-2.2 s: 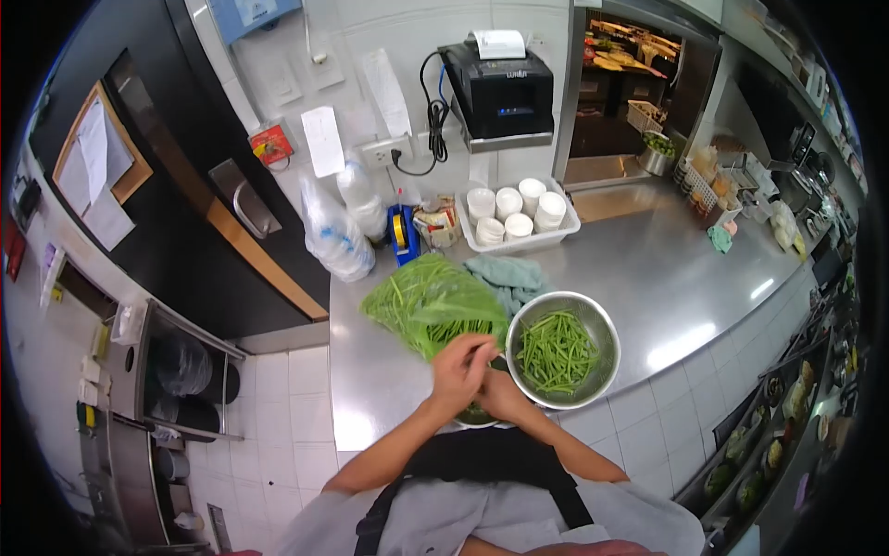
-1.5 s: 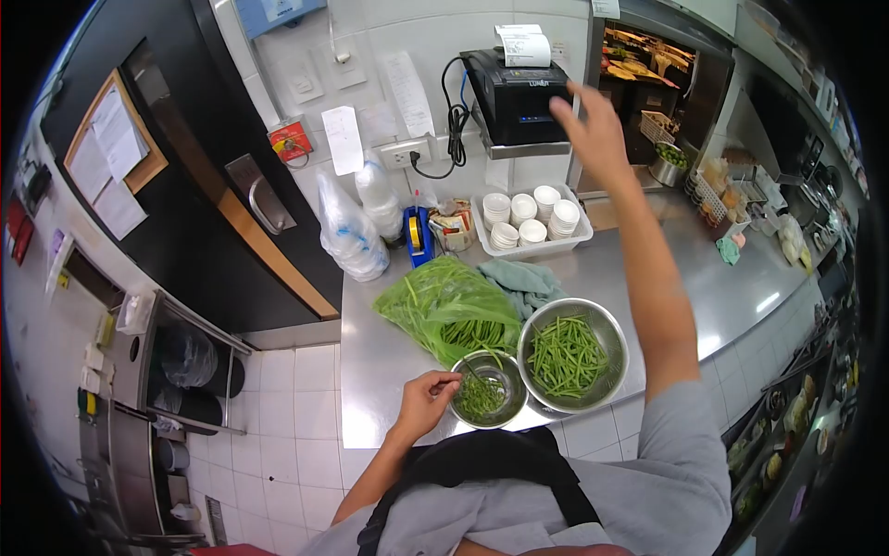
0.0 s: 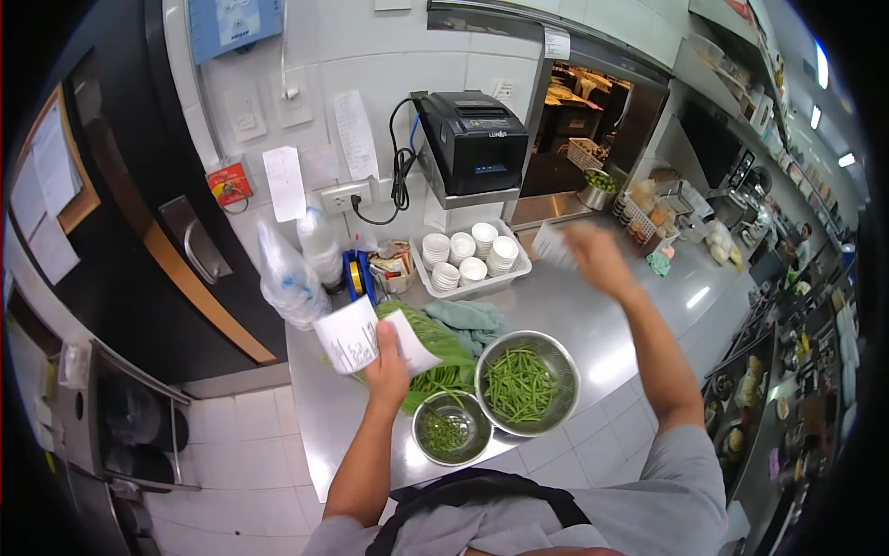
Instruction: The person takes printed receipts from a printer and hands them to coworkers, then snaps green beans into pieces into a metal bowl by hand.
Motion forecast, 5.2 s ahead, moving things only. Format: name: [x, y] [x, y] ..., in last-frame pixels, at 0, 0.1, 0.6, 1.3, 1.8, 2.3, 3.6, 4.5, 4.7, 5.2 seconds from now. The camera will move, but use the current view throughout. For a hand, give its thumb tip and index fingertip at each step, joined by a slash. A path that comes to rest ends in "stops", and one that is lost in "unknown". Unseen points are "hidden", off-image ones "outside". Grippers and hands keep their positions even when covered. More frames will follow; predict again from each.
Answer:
white printed receipt: [553, 246] [575, 189] [586, 63] [660, 89] [660, 89] hidden hidden hidden hidden hidden
white printed receipt: [347, 336] [355, 368] [449, 419] [524, 385] [597, 380] [556, 468] [658, 426] hidden hidden hidden
white printed receipt: [413, 345] [422, 375] [495, 415] [558, 373] [625, 416] [764, 471] hidden hidden hidden hidden
left hand: [381, 325]/[387, 317] [399, 358]/[404, 351] [468, 406]/[466, 405] [542, 366]/[532, 365] [618, 390]/[621, 383] [553, 475]/[547, 476] [651, 432]/[643, 432] unknown
right hand: [574, 242]/[569, 238] [595, 183]/[592, 178] [594, 62]/[595, 62] [622, 328]/[596, 296] [635, 428]/[631, 426] [768, 482]/[766, 481] unknown

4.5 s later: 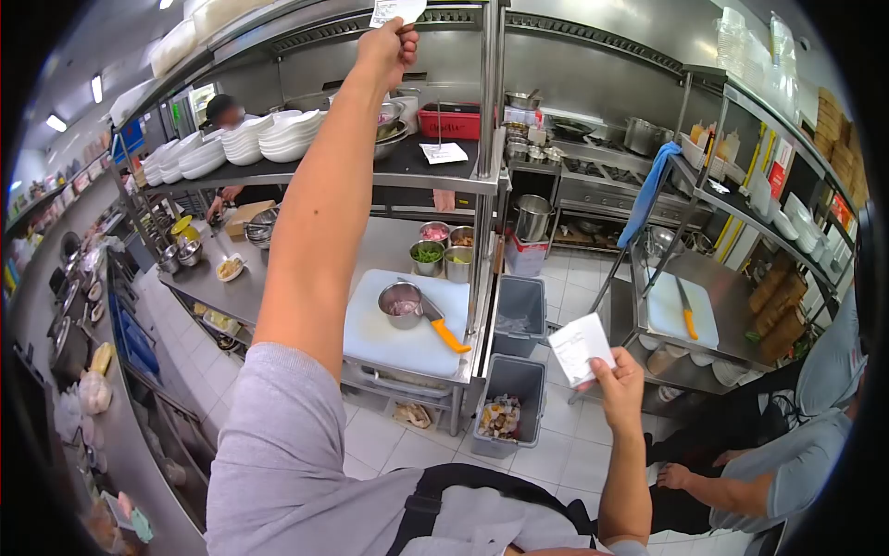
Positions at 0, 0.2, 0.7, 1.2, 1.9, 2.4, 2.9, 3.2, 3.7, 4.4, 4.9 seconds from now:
white printed receipt: [581, 347] [628, 325] [741, 273] [736, 266] [773, 161] hidden hidden hidden hidden hidden hidden
left hand: [400, 19]/[411, 28] [404, 4]/[413, 13] [459, 171]/[476, 166] [430, 427]/[428, 422] [461, 433]/[455, 436] [460, 505]/[458, 510] outside outside unknown
right hand: [595, 358]/[594, 362] [640, 333]/[637, 336] [737, 286]/[738, 284] [736, 277]/[733, 275] [765, 177]/[756, 180] [608, 333]/[612, 339] [471, 464]/[470, 468] [407, 490]/[409, 490] outside unknown

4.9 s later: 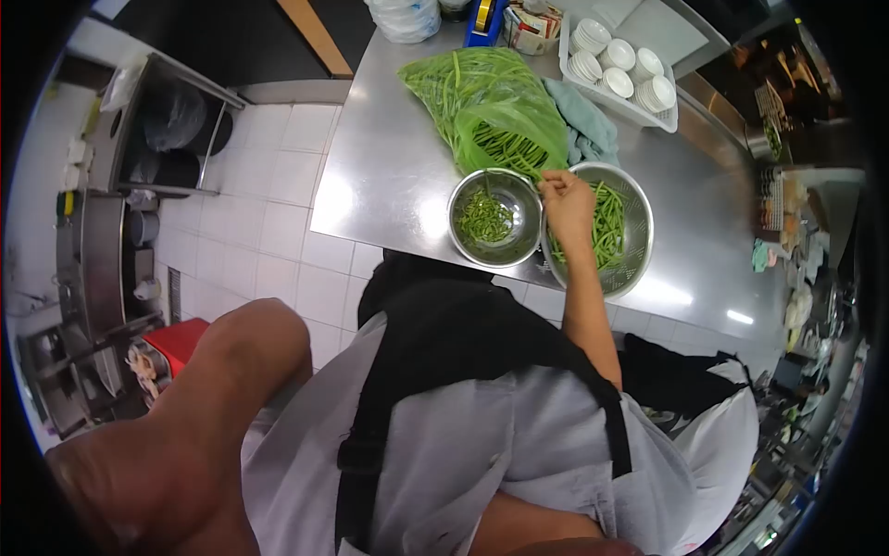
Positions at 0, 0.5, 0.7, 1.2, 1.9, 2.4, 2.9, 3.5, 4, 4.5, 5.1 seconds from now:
green bean: [511, 172] [519, 177] [520, 177] [517, 176] [486, 206] [487, 217] [477, 197] hidden hidden hidden hidden
green bean: hidden hidden hidden hidden hidden hidden hidden hidden [503, 196] [504, 186] [483, 195]
right hand: [544, 184]/[546, 176] [545, 192]/[547, 185] [544, 196]/[547, 188] [538, 194]/[541, 188] [489, 221]/[500, 202] [497, 220]/[495, 218] [481, 211]/[477, 211] [513, 142]/[524, 151] [516, 208]/[516, 205] [519, 196]/[520, 195] [496, 214]/[501, 211]

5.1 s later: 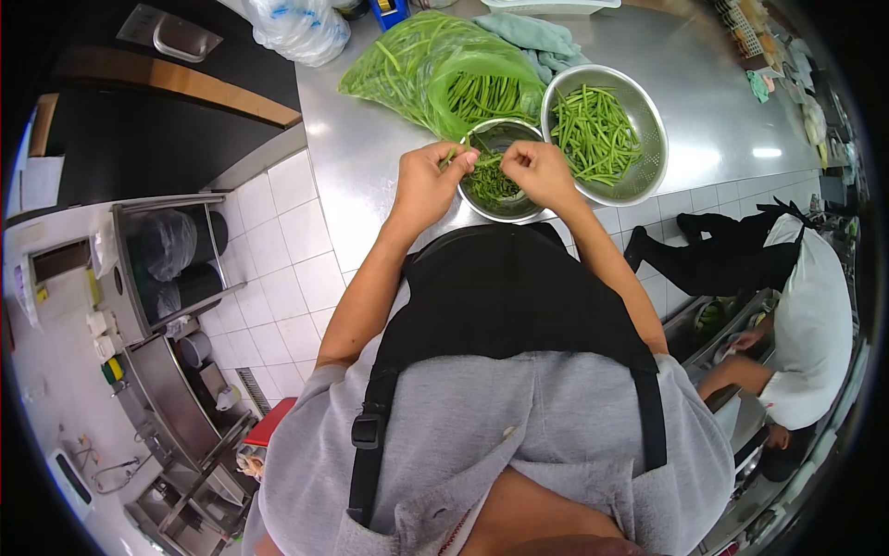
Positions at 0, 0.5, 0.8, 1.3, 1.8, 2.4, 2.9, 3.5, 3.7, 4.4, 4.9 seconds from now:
green bean: [481, 156] [472, 150] [500, 165] [475, 158] hidden hidden hidden hidden hidden hidden hidden
green bean: hidden hidden hidden hidden hidden hidden [524, 127] [515, 146] [520, 130] hidden hidden
left hand: [472, 153]/[468, 160] [471, 156]/[470, 157] [492, 172]/[481, 171] [480, 143]/[480, 151] [554, 126]/[546, 117] [495, 115]/[494, 107] [510, 139]/[509, 134] [520, 134]/[523, 134] [539, 122]/[542, 117] [514, 108]/[510, 103] [496, 114]/[497, 106]
right hand: [503, 167]/[506, 161] [488, 147]/[493, 151] [515, 167]/[516, 166] [497, 171]/[491, 171] [492, 179]/[493, 165] [539, 131]/[538, 123] [541, 130]/[540, 129] [518, 154]/[515, 160] [509, 163]/[508, 167] [543, 117]/[545, 106] [540, 121]/[539, 117]

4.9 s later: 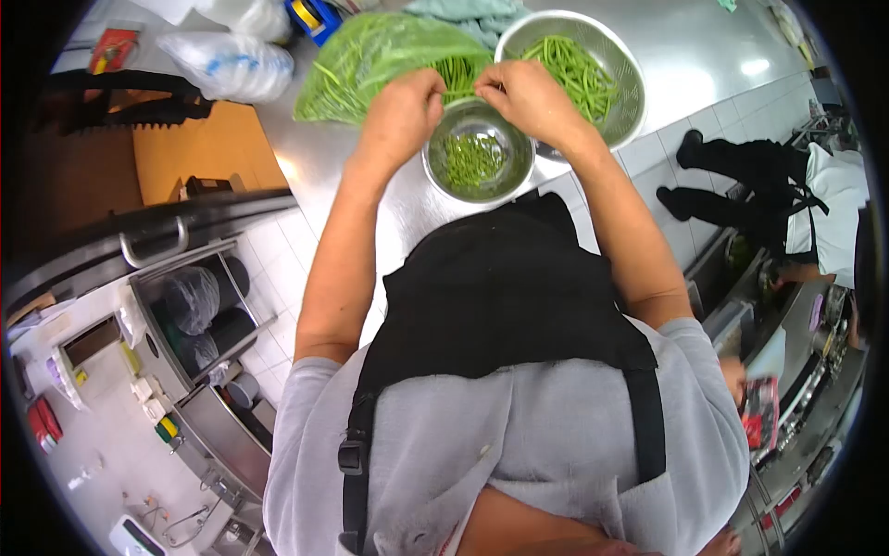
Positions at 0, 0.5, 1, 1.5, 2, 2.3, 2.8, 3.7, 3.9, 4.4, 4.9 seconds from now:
green bean: [460, 93] [447, 137] [442, 151] [453, 137] hidden hidden hidden hidden hidden hidden hidden
green bean: hidden hidden hidden hidden hidden hidden hidden [427, 156] [424, 154] [431, 147] [444, 146]
left hand: [437, 97]/[436, 88] [426, 144]/[426, 135] [437, 128]/[445, 135] [444, 121]/[452, 124] [500, 79]/[492, 71] [439, 104]/[427, 97] [441, 101]/[426, 99] [409, 171]/[409, 181] [407, 168]/[408, 175] [418, 156]/[416, 157] [440, 150]/[437, 156]
right hand: [484, 89]/[484, 85] [479, 141]/[482, 141] [482, 150]/[484, 150] [473, 147]/[470, 158] [462, 173]/[465, 165] [467, 172]/[469, 167] [464, 172]/[463, 162] [448, 155]/[438, 152] [442, 154]/[430, 154] [461, 150]/[453, 151] [463, 148]/[458, 151]

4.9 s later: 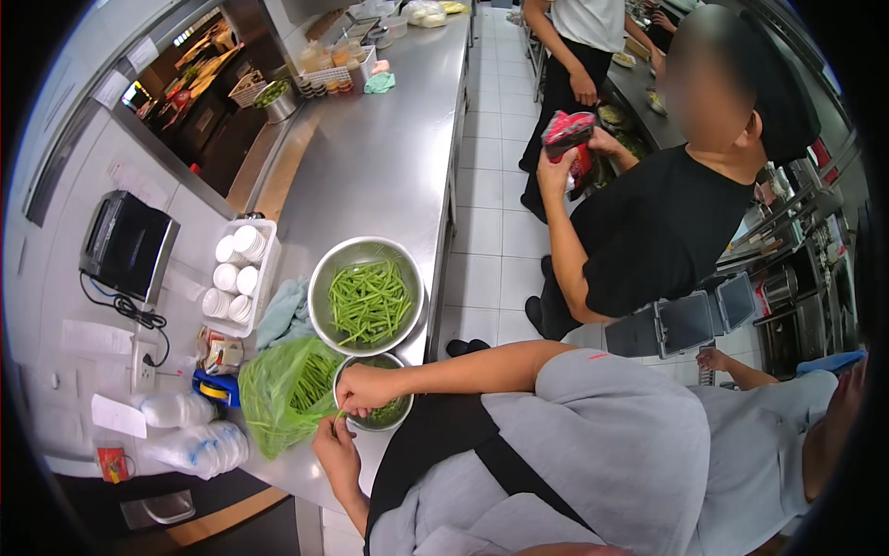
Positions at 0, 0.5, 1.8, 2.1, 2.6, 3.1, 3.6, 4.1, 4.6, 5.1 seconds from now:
green bean: [340, 416] [344, 415] [325, 400] [327, 397] [332, 396] hidden hidden hidden hidden hidden
green bean: hidden hidden hidden hidden hidden hidden hidden [315, 398] [341, 414] [346, 418]
left hand: [340, 419]/[345, 422] [343, 421]/[344, 422] [304, 401]/[313, 403] [305, 402]/[312, 402] [318, 397]/[323, 395] [331, 343]/[328, 342] [327, 380]/[315, 384] [305, 386]/[305, 391] [338, 426]/[340, 429] [350, 425]/[347, 425]
right hand: [348, 407]/[349, 410] [354, 405]/[357, 406] [333, 384]/[338, 387] [338, 374]/[342, 378] [351, 395]/[355, 398] [362, 403]/[359, 403] [371, 409]/[366, 409] [344, 397]/[339, 390] [345, 402]/[346, 404] [350, 406]/[354, 404]

